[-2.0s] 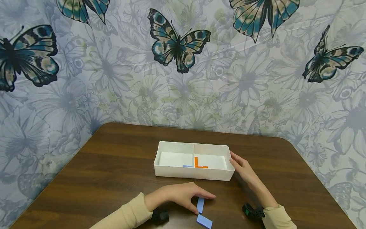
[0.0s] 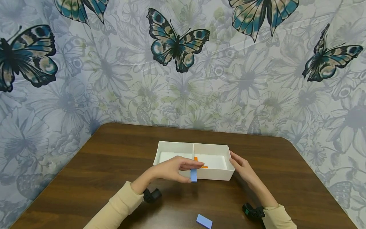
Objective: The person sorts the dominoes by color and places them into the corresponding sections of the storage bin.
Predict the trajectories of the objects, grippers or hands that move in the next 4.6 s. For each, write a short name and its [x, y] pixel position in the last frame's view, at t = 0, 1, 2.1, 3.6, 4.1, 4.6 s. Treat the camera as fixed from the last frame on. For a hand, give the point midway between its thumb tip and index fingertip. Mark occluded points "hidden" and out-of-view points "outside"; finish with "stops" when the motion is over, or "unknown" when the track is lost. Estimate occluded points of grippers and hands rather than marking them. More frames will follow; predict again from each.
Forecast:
light blue domino: [193, 175] [177, 160] [178, 163] [180, 165] stops
left hand: [197, 174] [179, 158] [181, 163] stops

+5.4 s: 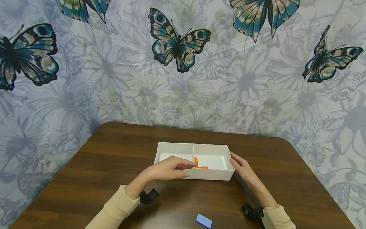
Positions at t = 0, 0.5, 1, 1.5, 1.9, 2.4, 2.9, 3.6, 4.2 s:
light blue domino: [204, 221] [204, 221] [204, 221] [205, 222] [206, 223] [207, 224] [206, 222] [208, 218] [209, 211]
left hand: [193, 172] [201, 205] [217, 226] outside [225, 228] [220, 227] [215, 225] [214, 221] [215, 215]

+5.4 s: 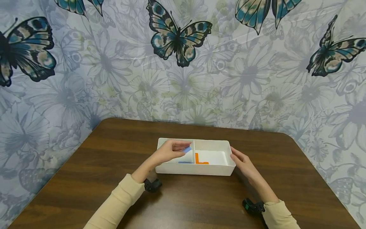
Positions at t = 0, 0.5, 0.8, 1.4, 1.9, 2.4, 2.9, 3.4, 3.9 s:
light blue domino: [186, 150] [178, 150] [179, 151] [176, 156] [175, 158] [175, 160] stops
left hand: [188, 149] [178, 151] [179, 152] [178, 154] [183, 153] [180, 156] [178, 161] stops

